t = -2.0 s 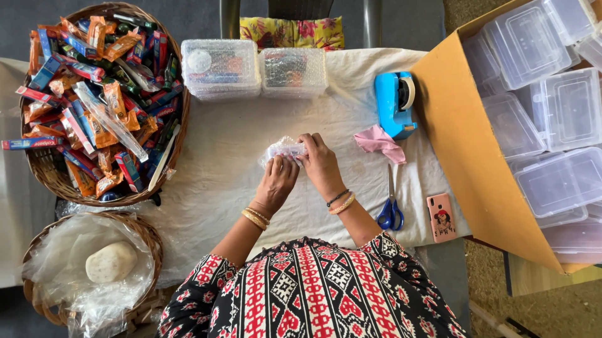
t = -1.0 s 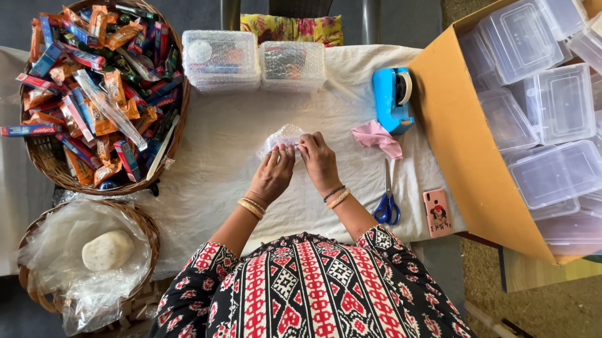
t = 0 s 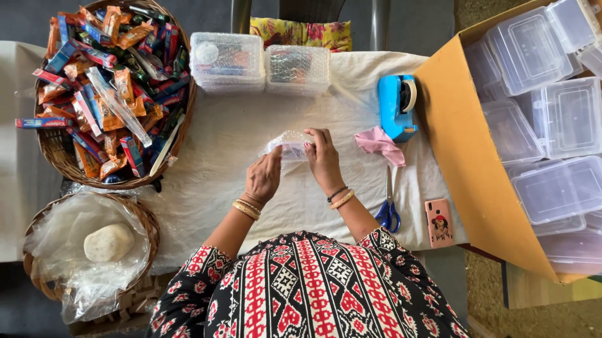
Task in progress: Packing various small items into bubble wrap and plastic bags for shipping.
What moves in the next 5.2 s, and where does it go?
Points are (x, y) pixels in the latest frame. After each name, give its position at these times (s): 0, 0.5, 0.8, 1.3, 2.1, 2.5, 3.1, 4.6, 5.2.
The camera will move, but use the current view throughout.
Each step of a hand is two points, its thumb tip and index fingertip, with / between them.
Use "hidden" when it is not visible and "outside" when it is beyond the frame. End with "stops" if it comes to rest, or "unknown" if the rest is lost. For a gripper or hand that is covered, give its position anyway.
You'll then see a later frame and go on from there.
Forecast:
left hand: (281, 160)/(281, 145) (282, 142)/(283, 137) (279, 145)/(282, 144) (283, 148)/(288, 144) (287, 165)/(286, 151) (278, 164)/(285, 151) (276, 169)/(286, 151) (288, 171)/(303, 148) (287, 171)/(303, 149)
right hand: (307, 144)/(307, 130) (303, 141)/(308, 138) (304, 141)/(308, 141) (303, 142)/(301, 139) (303, 156)/(302, 150) (303, 163)/(300, 151) (314, 166)/(302, 148) (384, 130)/(385, 128) (416, 122)/(418, 121)

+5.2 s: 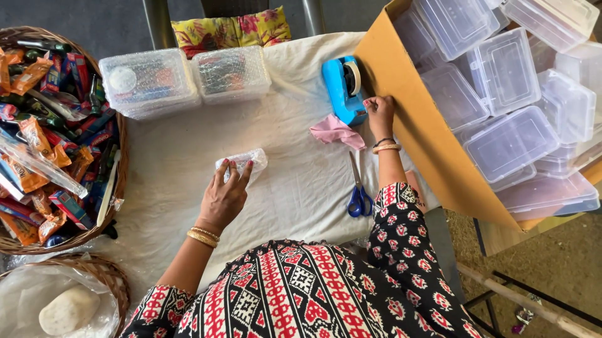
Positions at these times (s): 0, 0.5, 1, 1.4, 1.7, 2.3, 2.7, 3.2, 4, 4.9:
left hand: (241, 188)/(251, 162) (241, 189)/(249, 163) (242, 189)/(250, 163) (244, 187)/(252, 162) (244, 187)/(251, 162) (244, 187)/(251, 162) (246, 189)/(251, 162) (242, 189)/(242, 165) (221, 180)/(233, 168) (226, 186)/(235, 172)
right hand: (365, 102)/(367, 101) (370, 115)/(376, 113) (364, 120)/(363, 122) (276, 155)/(277, 157) (256, 158)/(262, 157) (260, 162)/(270, 152) (262, 163)/(267, 150) (252, 169)/(252, 158) (244, 175)/(237, 164) (361, 105)/(362, 107)

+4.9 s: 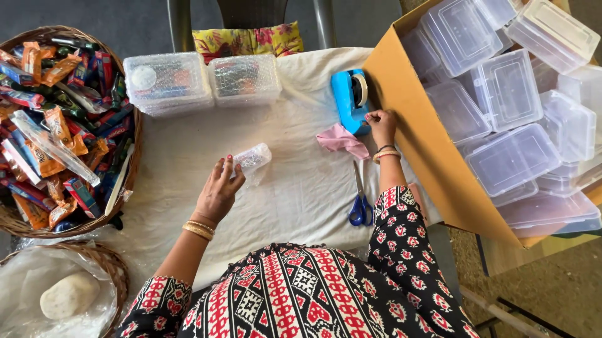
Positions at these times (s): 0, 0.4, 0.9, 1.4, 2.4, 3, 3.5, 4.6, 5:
left hand: (229, 182)/(239, 169) (229, 182)/(237, 165) (235, 180)/(237, 169) (236, 177)/(237, 165) (238, 180)/(236, 167) (235, 180)/(240, 167) (233, 180)/(239, 166) (234, 169)/(224, 155) (245, 181)/(228, 151)
right hand: (365, 115)/(366, 117) (369, 116)/(373, 117) (370, 127)/(378, 127) (360, 130)/(361, 131) (240, 165)/(246, 158) (247, 167)/(254, 151) (244, 163)/(250, 146) (269, 187)/(268, 175) (265, 172)/(268, 148)

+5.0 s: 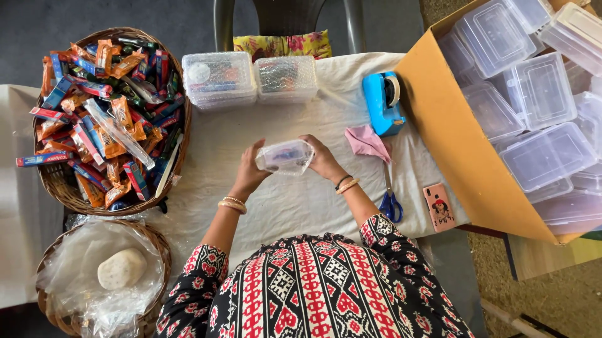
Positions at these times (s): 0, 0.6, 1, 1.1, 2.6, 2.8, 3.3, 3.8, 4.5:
left hand: (276, 169)/(263, 140) (288, 158)/(279, 143) (295, 156)/(286, 144) (295, 155)/(287, 144) (299, 154)/(290, 141) (299, 154)/(290, 141) (299, 154)/(289, 140) (279, 157)/(270, 137) (276, 154)/(268, 155)
right hand: (296, 162)/(300, 139) (300, 158)/(304, 140) (300, 153)/(306, 139) (299, 153)/(304, 139) (314, 142)/(319, 142) (307, 142)/(313, 137) (305, 138)/(310, 134) (291, 154)/(291, 147) (286, 154)/(289, 148)

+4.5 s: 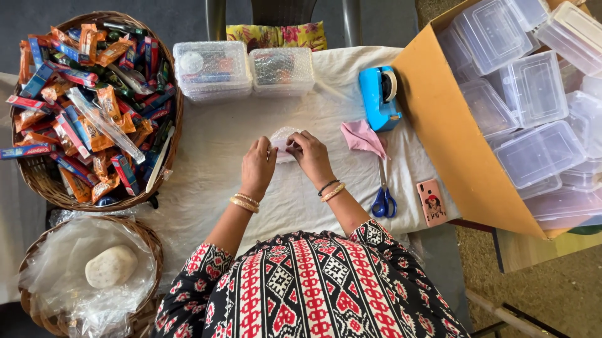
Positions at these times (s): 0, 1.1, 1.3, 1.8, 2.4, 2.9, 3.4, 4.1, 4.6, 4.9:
left hand: (276, 149)/(267, 150) (288, 171)/(292, 146) (289, 173)/(294, 147) (288, 172)/(296, 148) (289, 172)/(295, 148) (284, 162)/(287, 147) (271, 144)/(270, 132) (275, 156)/(278, 154) (285, 170)/(282, 154) (279, 169)/(282, 157)
right hand: (286, 149)/(289, 144) (297, 148)/(293, 140) (312, 148)/(315, 141) (303, 148)/(306, 145) (301, 147)/(302, 131) (300, 148)/(298, 129) (301, 142)/(298, 133) (306, 150)/(304, 149) (303, 165)/(302, 151) (306, 167)/(302, 155)

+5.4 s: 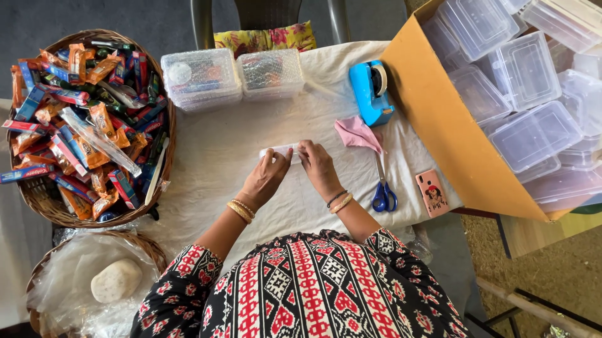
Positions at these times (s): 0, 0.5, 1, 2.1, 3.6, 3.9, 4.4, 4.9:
left hand: (277, 168)/(290, 147) (293, 162)/(290, 153) (283, 163)/(302, 145) (284, 162)/(299, 143) (285, 162)/(292, 149) stops
right hand: (300, 154)/(300, 144) (300, 152)/(301, 143) (315, 145)/(322, 138) (388, 105)/(390, 104) (299, 142)/(301, 146) (295, 145)/(299, 148) (296, 148)/(307, 143) (299, 153)/(303, 142)

